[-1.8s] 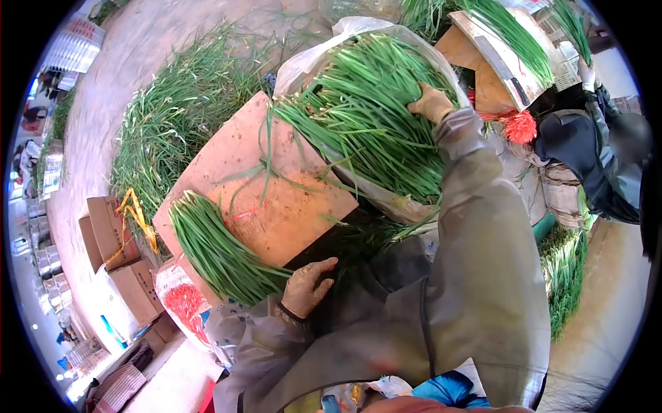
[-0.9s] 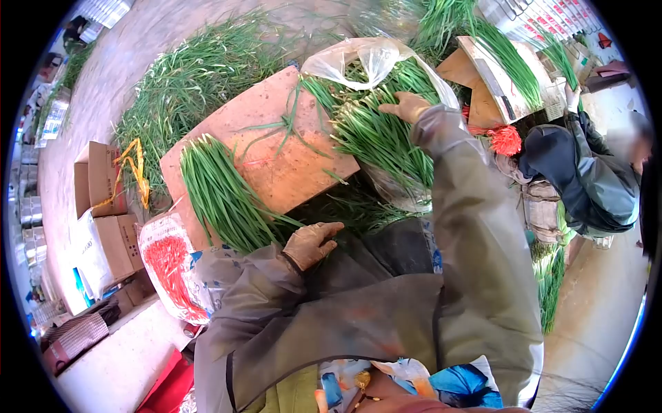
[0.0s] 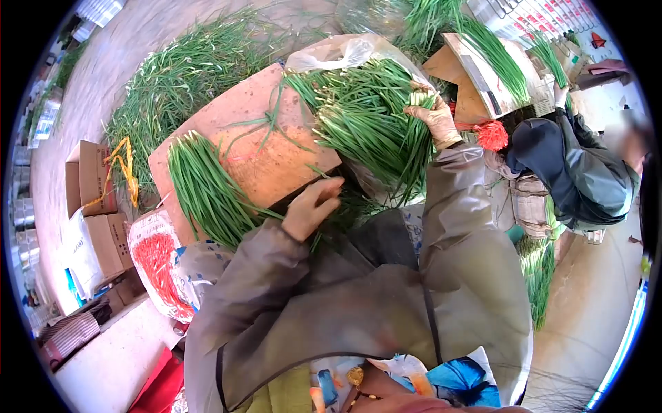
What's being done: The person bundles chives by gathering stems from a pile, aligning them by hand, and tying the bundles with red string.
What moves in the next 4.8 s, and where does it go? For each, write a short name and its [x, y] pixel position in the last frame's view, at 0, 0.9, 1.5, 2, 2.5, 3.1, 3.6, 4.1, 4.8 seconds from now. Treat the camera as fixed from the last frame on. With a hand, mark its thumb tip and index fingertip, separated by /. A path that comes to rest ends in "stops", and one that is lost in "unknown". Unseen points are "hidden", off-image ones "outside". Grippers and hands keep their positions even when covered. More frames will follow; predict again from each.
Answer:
bunch of green chives: [418, 139] [369, 163] [328, 171] [338, 282] [233, 344] [270, 338] [275, 304] [264, 316] [273, 317]
left hand: [340, 206]/[340, 180] [347, 154]/[375, 145] [283, 161]/[307, 135] [329, 330]/[341, 292] [251, 395]/[268, 347] [269, 387]/[272, 368] [260, 353]/[248, 321] [242, 348]/[227, 329] [244, 342]/[237, 327]
right hand: [408, 109]/[413, 86] [431, 197]/[425, 161] [367, 173]/[362, 164] [422, 241]/[368, 221] [368, 239]/[367, 214] [370, 226]/[374, 214] [324, 302]/[327, 285] [358, 239]/[364, 233] [332, 271]/[339, 250]

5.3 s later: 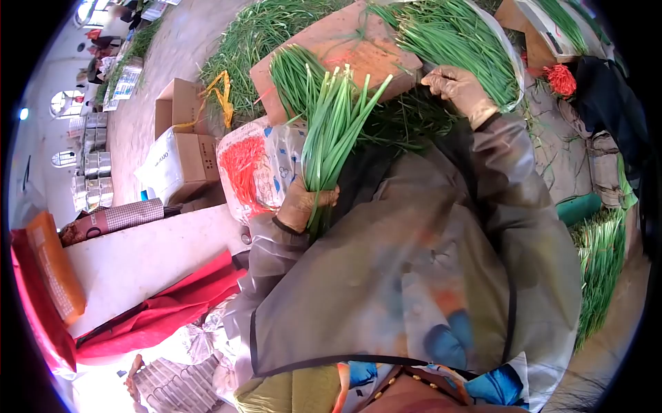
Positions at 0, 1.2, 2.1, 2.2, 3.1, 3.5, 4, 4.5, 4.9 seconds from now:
bunch of green chives: [331, 139] [348, 138] [344, 148] [349, 149] [343, 156] [291, 139] [304, 135] [366, 54] [419, 89]
left hand: [335, 199]/[330, 166] [352, 195]/[350, 181] [338, 213]/[340, 192] [340, 213]/[344, 191] [326, 221]/[338, 200] [291, 208]/[305, 204] [305, 201]/[323, 182] [381, 135]/[358, 90] [366, 100]/[371, 66]
right hand: [426, 81]/[422, 81] [426, 24]/[418, 24] [405, 81]/[411, 63] [385, 118]/[391, 99] [378, 110]/[371, 105] [423, 90]/[422, 79] [377, 73]/[372, 74] [353, 80]/[354, 68] [426, 122]/[426, 90]

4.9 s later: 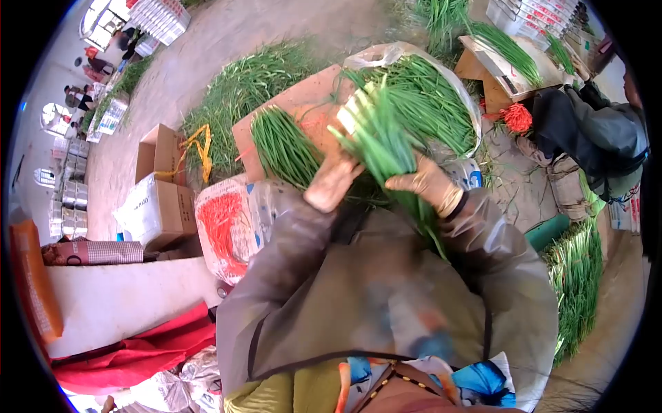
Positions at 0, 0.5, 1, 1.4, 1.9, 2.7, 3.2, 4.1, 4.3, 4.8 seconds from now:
bunch of green chives: [385, 150] [381, 200] [373, 197] [383, 205] [321, 169] [307, 196] [288, 155] [293, 145] [288, 145] hidden
bunch of green chives: hidden hidden hidden hidden hidden hidden hidden hidden [396, 103] [411, 93]
left hand: [342, 161]/[345, 131] [340, 153]/[362, 144] [335, 155]/[357, 138] [347, 159]/[365, 145] [262, 141]/[265, 141] [274, 170]/[277, 163] [247, 142]/[255, 141] [279, 129]/[255, 126] [278, 133]/[256, 129] [301, 112]/[290, 106]
right hand: [391, 177]/[391, 150] [396, 187]/[384, 195] [380, 177]/[374, 174] [322, 129]/[324, 120] [414, 95]/[405, 90] [297, 188]/[296, 157] [273, 143]/[280, 134] [378, 102]/[385, 75] [376, 103]/[377, 81] [406, 72]/[408, 63]

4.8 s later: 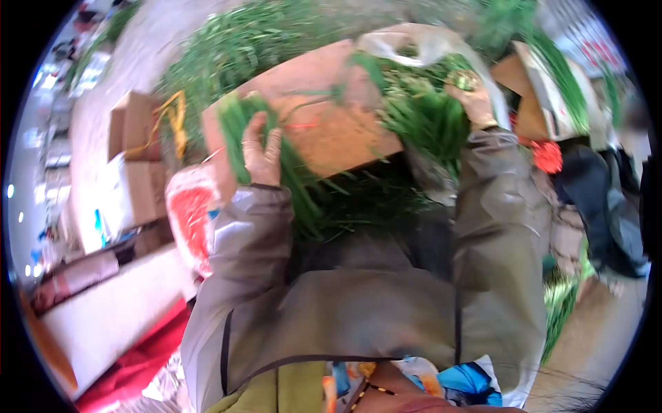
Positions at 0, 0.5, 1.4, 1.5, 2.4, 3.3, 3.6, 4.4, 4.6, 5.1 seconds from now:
bunch of green chives: [445, 119] [543, 128] [384, 146] [382, 134] [365, 253] [307, 304] [289, 314] [283, 295] [271, 319] [285, 295]
left hand: [281, 132]/[267, 119] [446, 148]/[436, 108] [375, 132]/[412, 128] [360, 125]/[403, 114] [359, 288]/[370, 269] [298, 344]/[314, 315] [279, 362]/[298, 322] [262, 320]/[306, 302] [253, 349]/[300, 323] [259, 334]/[294, 302]
right hand: [448, 89]/[454, 74] [567, 89]/[569, 75] [438, 172]/[433, 143] [434, 137]/[426, 117] [428, 180]/[407, 149] [375, 250]/[377, 236] [417, 231]/[420, 200] [320, 300]/[317, 286] [421, 320]/[395, 313] [327, 295]/[321, 292]

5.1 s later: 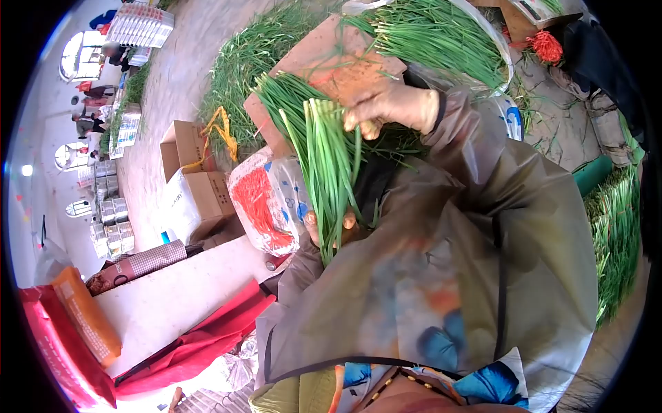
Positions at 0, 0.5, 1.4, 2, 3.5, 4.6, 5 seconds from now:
bunch of green chives: [329, 167] [317, 161] [382, 140] [385, 145] [403, 165] [303, 112] [329, 162]
left hand: [310, 215]/[341, 179] [312, 211]/[339, 196] [338, 105]/[355, 71] [329, 112]/[347, 91] [332, 103]/[364, 92] [191, 151]/[195, 147] [286, 143]/[287, 132]
right hand: [350, 118]/[349, 127] [412, 96]/[404, 88] [386, 142]/[373, 143] [372, 92]/[370, 80] [368, 113]/[355, 112] [464, 64]/[460, 56] [325, 149]/[313, 106]

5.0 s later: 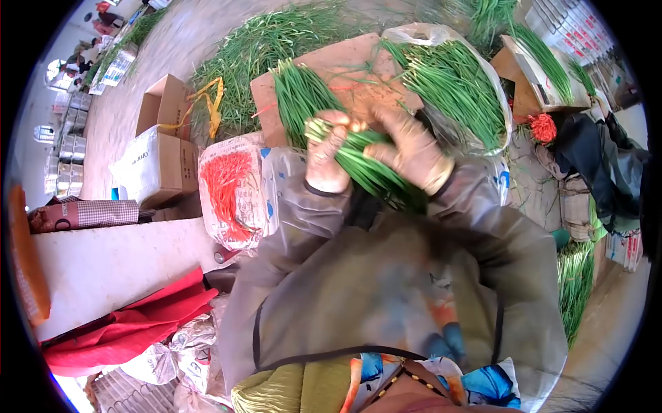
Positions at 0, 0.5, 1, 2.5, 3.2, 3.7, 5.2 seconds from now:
bunch of green chives: [370, 165] [345, 110] [337, 98] [323, 168] [298, 151] [313, 157] [346, 182]
left hand: [335, 130]/[336, 120] [249, 104]/[260, 102] [223, 119]/[240, 114] [244, 145]/[236, 137] [198, 145]/[189, 136] [233, 146]/[220, 136] [297, 150]/[296, 137]
right hand: [372, 151]/[374, 107] [415, 81]/[424, 64] [391, 112]/[387, 108] [450, 108]/[439, 101] [338, 159]/[340, 148] [347, 146]/[350, 145] [399, 139]/[394, 131]

